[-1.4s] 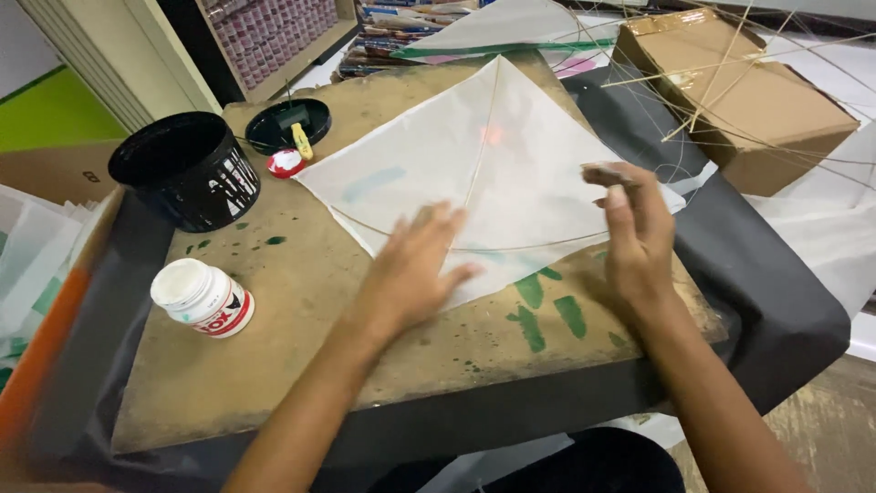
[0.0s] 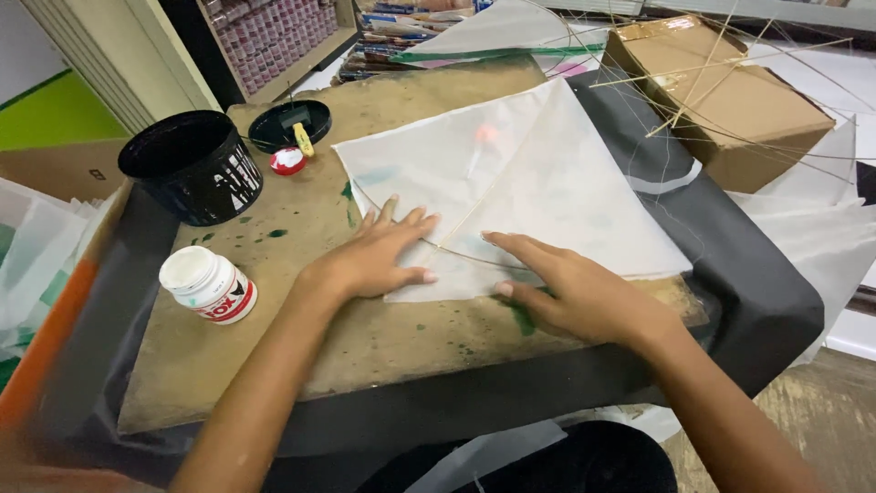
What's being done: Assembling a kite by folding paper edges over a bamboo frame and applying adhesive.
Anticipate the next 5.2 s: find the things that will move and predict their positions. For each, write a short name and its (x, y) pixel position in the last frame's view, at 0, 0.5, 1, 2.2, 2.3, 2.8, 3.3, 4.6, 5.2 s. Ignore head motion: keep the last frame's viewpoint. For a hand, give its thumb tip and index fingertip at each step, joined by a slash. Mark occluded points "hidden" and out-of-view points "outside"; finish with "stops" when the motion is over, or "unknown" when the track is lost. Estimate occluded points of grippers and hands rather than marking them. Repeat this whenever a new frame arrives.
white paper kite with bamboo frame: (506, 199) (536, 220) (556, 246) (590, 247) stops
white glue jar with red label: (208, 285) (208, 285) (208, 285) (208, 285) (208, 285) (208, 285) (223, 280) (263, 302) (222, 289)
left hand: (439, 272)/(438, 220) (458, 249)/(455, 212) (450, 262)/(466, 219) (339, 227)/(345, 203) (303, 227)/(311, 207) (119, 262)/(134, 237) (173, 250)/(196, 232) (216, 281)/(231, 255) (140, 265)/(154, 236)
right hand: (501, 287)/(483, 231) (503, 292)/(478, 231) (496, 294)/(464, 252) (416, 252)/(408, 200) (380, 254)/(373, 201) (210, 301)/(185, 258) (227, 325)/(220, 285) (301, 365)/(268, 330) (367, 253)/(343, 217)

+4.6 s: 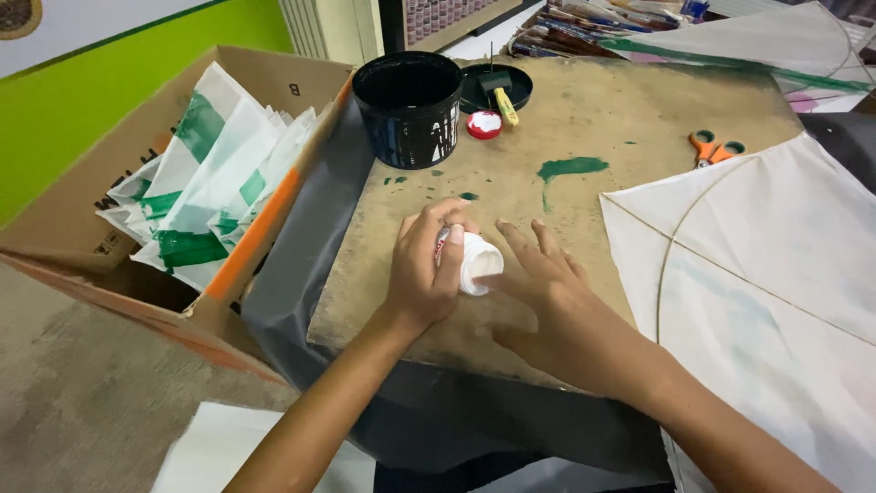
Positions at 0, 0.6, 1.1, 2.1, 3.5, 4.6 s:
white paper kite with bamboo frame: (766, 304) (766, 304) (766, 304) (822, 299) (800, 305) (805, 303)
white glue jar with red label: (468, 262) (420, 234) stops
left hand: (458, 231)/(465, 207) (372, 189)/(382, 165) (595, 249)/(606, 224) (611, 210)/(624, 188) (612, 237)/(618, 224) (595, 233)/(613, 205)
right hand: (494, 337)/(472, 292) (607, 249)/(594, 203) (665, 263)/(666, 214) (640, 245)/(645, 203) (619, 280)/(621, 244) (627, 278)/(628, 256)

